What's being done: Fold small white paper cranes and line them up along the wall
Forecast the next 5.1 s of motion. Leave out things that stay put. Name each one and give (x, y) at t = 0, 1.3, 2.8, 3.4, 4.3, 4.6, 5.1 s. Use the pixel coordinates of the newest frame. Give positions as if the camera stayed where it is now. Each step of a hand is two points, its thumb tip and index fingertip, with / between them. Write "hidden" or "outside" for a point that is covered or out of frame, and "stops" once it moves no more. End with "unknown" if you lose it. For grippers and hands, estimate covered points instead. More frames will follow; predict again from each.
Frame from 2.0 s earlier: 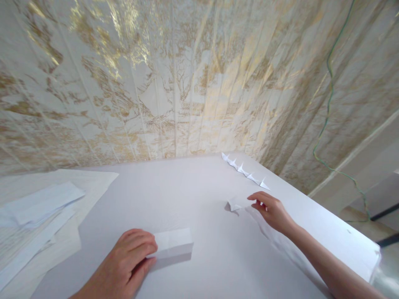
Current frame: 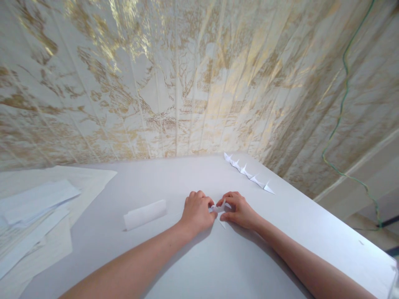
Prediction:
small white paper crane: (219, 211) (221, 213) (283, 198) (280, 194) (281, 196) stops
left hand: (215, 212)/(213, 207) (230, 232)/(211, 196) (224, 232)/(216, 197) unknown
right hand: (218, 218)/(217, 207) (230, 217)/(224, 197) (293, 194)/(286, 195) (289, 188)/(282, 190) (287, 191)/(282, 193) (290, 191)/(278, 186) (291, 192)/(283, 185)

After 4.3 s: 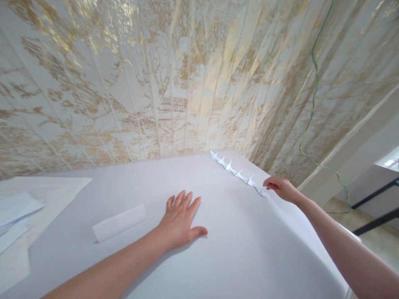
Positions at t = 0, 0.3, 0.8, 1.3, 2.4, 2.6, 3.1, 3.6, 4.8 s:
small white paper crane: (263, 190) (263, 192) (264, 193) (264, 192) (264, 192) (263, 192) (255, 193) stops
small creased white paper square: (119, 223) (119, 223) (119, 223) (119, 223) (119, 223) (119, 223) (119, 223) (136, 225) (147, 240)
right hand: (269, 185)/(264, 187) (271, 185)/(261, 181) (272, 185)/(265, 179) (269, 187)/(265, 187) (265, 188)/(264, 189) (266, 188)/(264, 188) (252, 175)/(248, 173) (148, 230)/(148, 199) (160, 247)/(154, 252)

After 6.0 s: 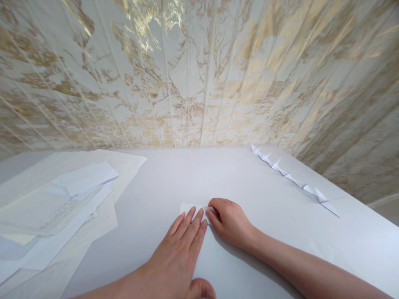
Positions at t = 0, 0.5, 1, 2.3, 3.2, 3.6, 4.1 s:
left hand: (216, 286)/(207, 225) (219, 288)/(208, 225) (217, 286)/(209, 224) (214, 282)/(210, 223) (188, 230)/(181, 220) (186, 225)/(186, 206) (178, 211)/(191, 215)
right hand: (210, 210)/(210, 215) (210, 210)/(209, 213) (211, 210)/(209, 214) (218, 228)/(207, 222) (217, 226)/(211, 224) (217, 224)/(210, 204) (216, 238)/(207, 217)

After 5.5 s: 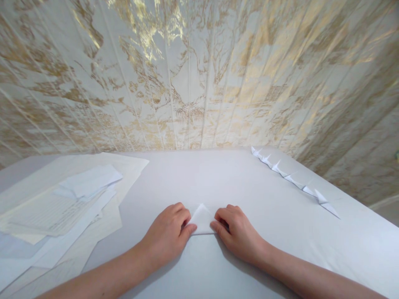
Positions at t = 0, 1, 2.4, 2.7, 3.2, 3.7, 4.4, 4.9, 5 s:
small creased white paper square: (202, 222) (203, 217) (205, 217) (204, 216) (202, 217) (202, 217) (208, 235) (202, 227) (203, 229)
left hand: (194, 223)/(189, 227) (213, 293)/(212, 226) outside/(210, 224) (221, 298)/(214, 226) (207, 289)/(196, 227) (185, 233)/(180, 227) (186, 247)/(204, 229) (188, 234)/(191, 243) (187, 237)/(190, 244)
right hand: (214, 220)/(218, 230) (215, 217)/(216, 223) (227, 223)/(222, 219) (227, 230)/(214, 229) (225, 232)/(211, 230) (219, 228)/(214, 219) (225, 227)/(217, 239) (223, 237)/(213, 235) (221, 244)/(213, 239)

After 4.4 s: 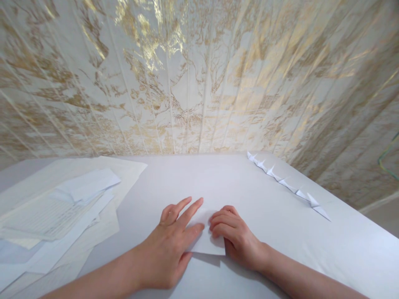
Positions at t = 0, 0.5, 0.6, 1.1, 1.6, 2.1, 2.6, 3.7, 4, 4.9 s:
small creased white paper square: (205, 238) (199, 230) (200, 232) (200, 226) (198, 223) (199, 223) (200, 229) (200, 225) stops
left hand: (183, 250)/(201, 232) (185, 237)/(188, 246) (185, 240)/(187, 247) (186, 234)/(190, 242) (184, 225)/(190, 214) (200, 270)/(205, 231) (204, 283)/(205, 231) outside/(206, 237) (201, 297)/(206, 237) outside/(206, 239)
right hand: (221, 230)/(214, 241) (220, 240)/(209, 238) (217, 246)/(210, 242) (215, 237)/(212, 243) (212, 222)/(212, 230) (210, 226)/(206, 224) (210, 234)/(208, 230) (213, 233)/(208, 228) (215, 228)/(208, 224) (214, 227)/(204, 227)

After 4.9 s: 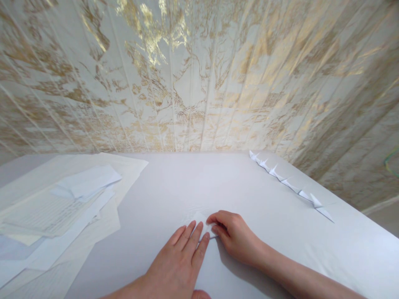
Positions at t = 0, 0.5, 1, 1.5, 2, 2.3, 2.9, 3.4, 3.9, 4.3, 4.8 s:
small creased white paper square: (202, 224) (202, 225) (202, 225) (203, 225) (203, 225) (202, 225) (203, 229) (199, 228) (197, 230) (200, 235) (204, 227)
left hand: outside/(208, 238) outside/(206, 236) outside/(206, 235) outside/(207, 233) outside/(205, 230) outside/(206, 230) outside/(211, 235) outside/(194, 244) (183, 265)/(171, 259) (182, 246)/(184, 243) (185, 231)/(193, 233)
right hand: (216, 227)/(205, 226) (216, 225)/(208, 219) (215, 224)/(207, 225) (215, 224)/(206, 224) (218, 226)/(211, 216) (220, 241)/(205, 229) (224, 249)/(209, 241) (221, 249)/(206, 244) (221, 246)/(207, 239) (219, 244)/(211, 220) (223, 238)/(214, 219)

